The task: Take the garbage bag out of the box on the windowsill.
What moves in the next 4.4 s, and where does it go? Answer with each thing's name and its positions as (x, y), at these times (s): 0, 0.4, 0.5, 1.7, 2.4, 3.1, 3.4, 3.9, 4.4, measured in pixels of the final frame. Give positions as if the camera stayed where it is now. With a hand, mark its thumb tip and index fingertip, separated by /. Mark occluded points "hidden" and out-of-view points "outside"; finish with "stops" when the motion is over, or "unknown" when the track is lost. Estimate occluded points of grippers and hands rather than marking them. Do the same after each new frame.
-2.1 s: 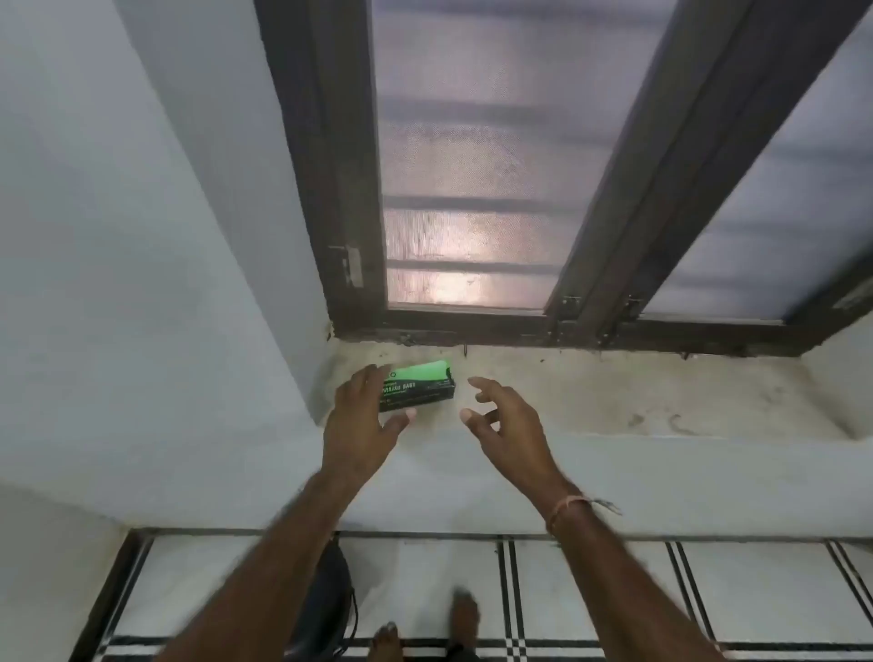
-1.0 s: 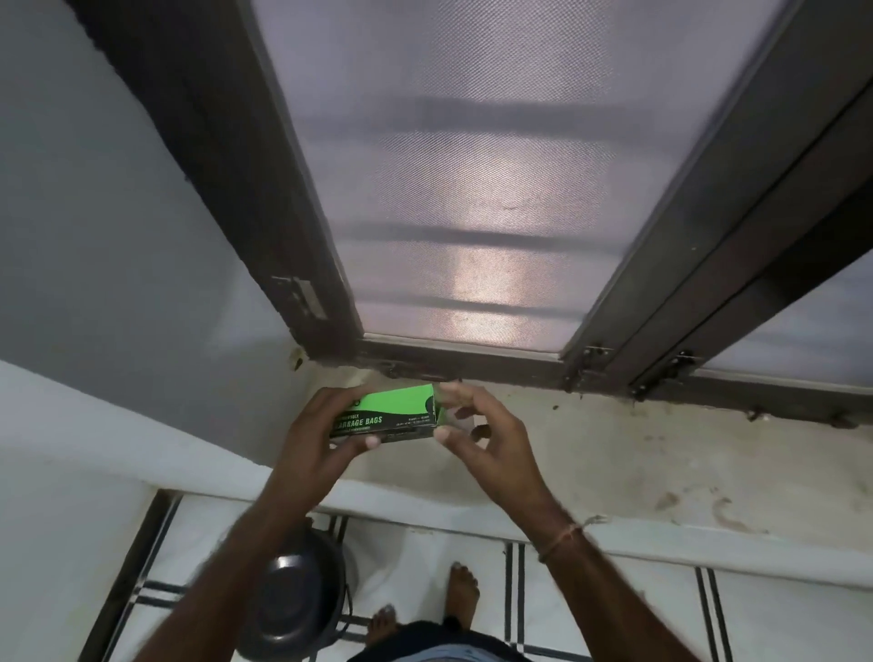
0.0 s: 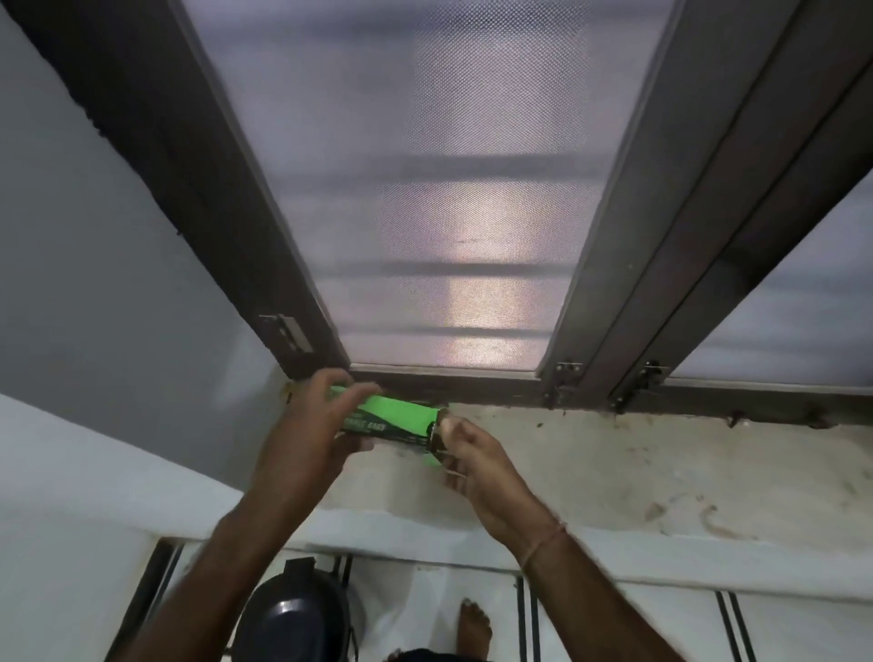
green and black garbage bag box: (383, 419) (392, 437) (390, 434) (366, 443) stops
roll of black garbage bags: hidden hidden hidden (427, 436) (370, 508) (305, 576) (298, 583) (291, 594) (292, 586)
black garbage bag: hidden hidden hidden hidden hidden (360, 566) (343, 577) stops
left hand: (368, 443)/(379, 389) (377, 460)/(385, 413) (375, 456)/(385, 409) (423, 424)/(431, 412) (364, 457)/(392, 452) (321, 527)/(357, 519) (299, 532)/(341, 521) (281, 527)/(333, 526) (280, 524)/(330, 522)
right hand: (439, 423)/(425, 422) (441, 458)/(441, 460) (442, 458)/(441, 461) (453, 441)/(441, 442) (409, 460)/(406, 463) (386, 496)/(370, 498) (344, 529)/(340, 532) (343, 529)/(341, 520) (350, 530)/(345, 530)

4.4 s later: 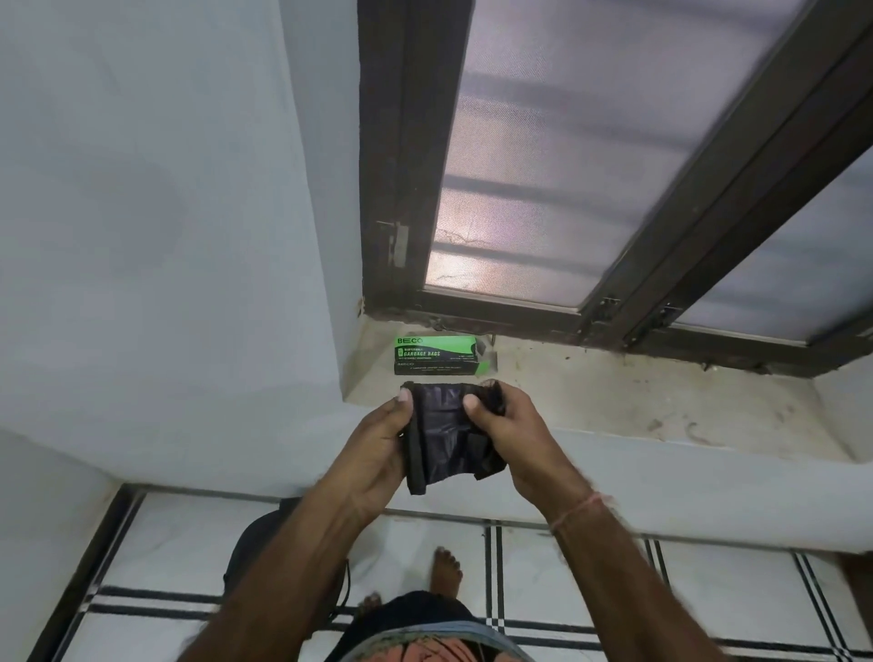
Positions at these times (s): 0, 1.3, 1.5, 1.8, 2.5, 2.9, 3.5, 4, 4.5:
roll of black garbage bags: (413, 440) (414, 442) (419, 440) (419, 441) (426, 447) (398, 436) (465, 387) (532, 345) (526, 353)
black garbage bag: (457, 434) (460, 438) (465, 433) (475, 440) (478, 449) (522, 439) (524, 459) (562, 405) (561, 406)
left hand: (408, 387)/(438, 396) (425, 401)/(444, 402) (423, 401)/(443, 402) (424, 404)/(446, 408) (428, 402)/(450, 413) (393, 400)/(400, 411) (434, 358)/(459, 364) (455, 370)/(440, 323) (450, 375)/(447, 338)
right hand: (467, 395)/(459, 397) (460, 404)/(452, 404) (462, 392)/(447, 410) (451, 405)/(455, 434) (469, 392)/(463, 419) (528, 388)/(520, 401) (476, 406)/(477, 370) (554, 346)/(548, 347) (539, 351)/(535, 348)

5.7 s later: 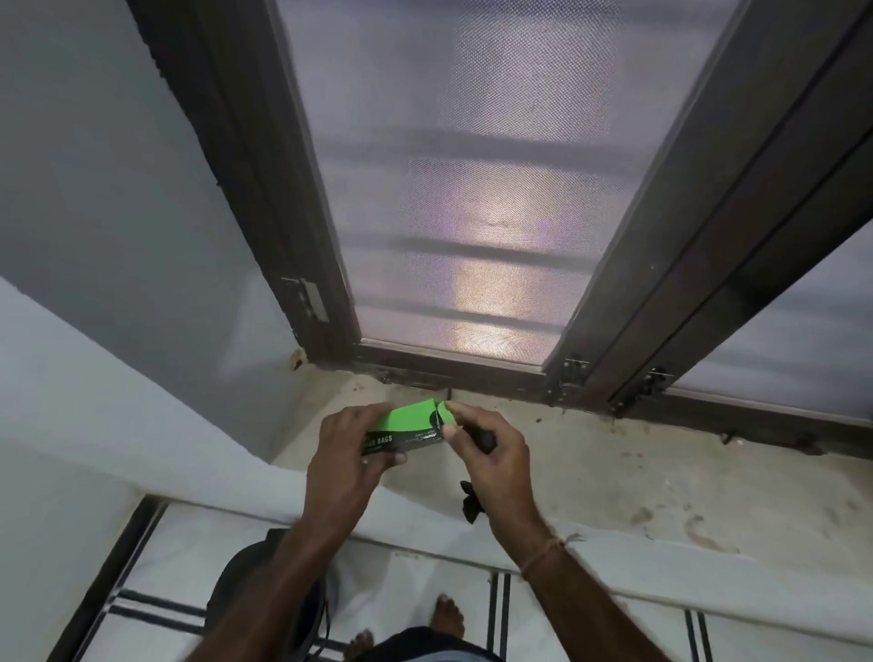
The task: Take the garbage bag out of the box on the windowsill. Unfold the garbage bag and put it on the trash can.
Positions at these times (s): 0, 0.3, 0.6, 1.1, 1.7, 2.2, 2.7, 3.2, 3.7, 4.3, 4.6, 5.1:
green and black garbage bag box: (400, 427) (397, 426) (384, 422) (374, 431) stops
black garbage bag: (472, 501) (463, 509) (436, 456) (425, 516) outside outside outside outside outside outside outside outside
left hand: (402, 456)/(391, 406) (403, 453)/(389, 406) (382, 448)/(377, 403) (414, 472)/(400, 463) (68, 655)/(100, 639) outside outside outside outside outside outside outside
right hand: (448, 425)/(450, 404) (432, 432)/(441, 396) (413, 452)/(421, 401) (437, 442)/(406, 444) outside outside outside outside outside outside outside outside

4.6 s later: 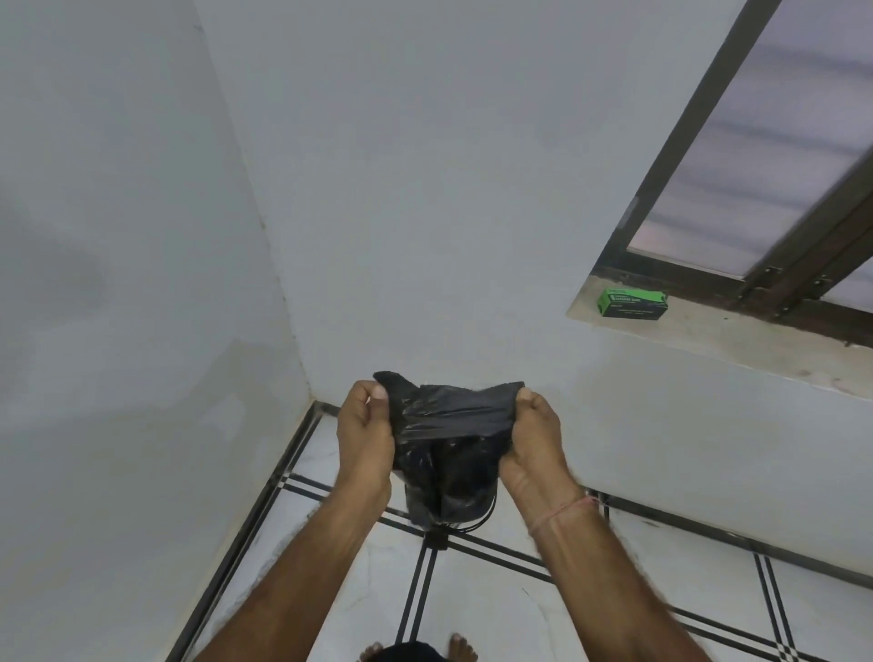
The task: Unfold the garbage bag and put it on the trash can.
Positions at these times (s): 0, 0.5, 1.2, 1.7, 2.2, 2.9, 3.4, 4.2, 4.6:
black garbage bag: (449, 437) (518, 467) (523, 443) (527, 431) (509, 448) (523, 309) (440, 444) (413, 461) (441, 438)
left hand: (376, 387)/(392, 401) (523, 387)/(520, 386) (534, 387)/(527, 406) (496, 395)/(507, 408) (433, 404)/(458, 417) (506, 356)/(465, 296) (386, 414)/(358, 401) (375, 418)/(373, 417) (422, 418)/(379, 388)
right hand: (515, 393)/(505, 396) (538, 357)/(527, 377) (527, 412)/(529, 426) (563, 402)/(563, 407) (574, 423)/(574, 411) (532, 371)/(539, 318) (519, 462)/(514, 454) (473, 454)/(466, 437) (471, 453)/(494, 407)

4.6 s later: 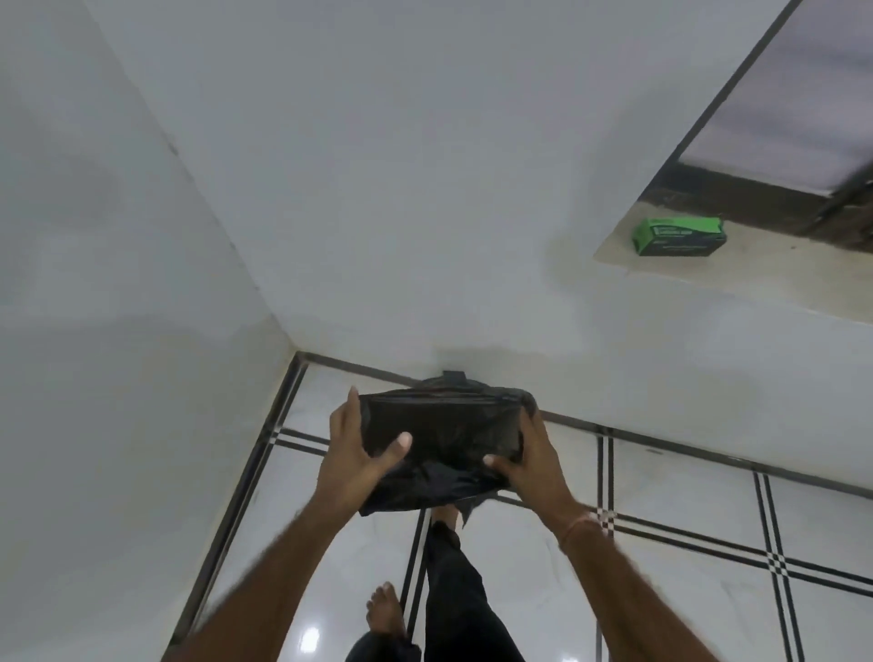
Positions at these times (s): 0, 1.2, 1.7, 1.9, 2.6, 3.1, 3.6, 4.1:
black garbage bag: (441, 445) (454, 436) (449, 434) (451, 427) (451, 423) (451, 431) stops
left hand: (414, 432)/(356, 383) (435, 419)/(395, 410) (433, 408)/(409, 401) (426, 402)/(407, 397) (402, 402)/(406, 402) (406, 408)/(407, 405) (438, 410)/(435, 410) (440, 411)/(436, 409)
right hand: (480, 457)/(507, 393) (473, 451)/(475, 437) (469, 425)/(471, 421) (473, 422)/(475, 418) (501, 411)/(497, 414) (491, 414)/(489, 410) (494, 408)/(491, 404) (491, 407)/(491, 401)

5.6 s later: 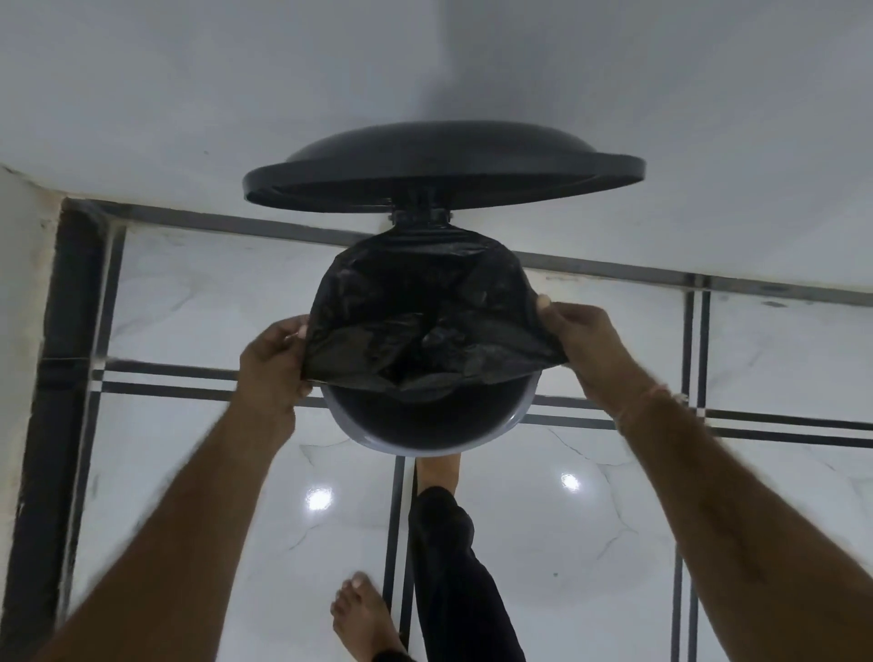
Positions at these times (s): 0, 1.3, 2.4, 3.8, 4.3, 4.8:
black garbage bag: (428, 314) (433, 326) (424, 348) (430, 334) stops
left hand: (310, 331)/(318, 329) (331, 392)/(340, 399) (330, 435)/(351, 432) (346, 407)/(360, 408) (313, 365)/(341, 370) (316, 352)/(331, 364)
right hand: (535, 296)/(523, 324) (537, 374)/(533, 378) (497, 441)/(475, 437) (515, 416)/(486, 410) (547, 384)/(506, 381) (552, 353)/(525, 362)

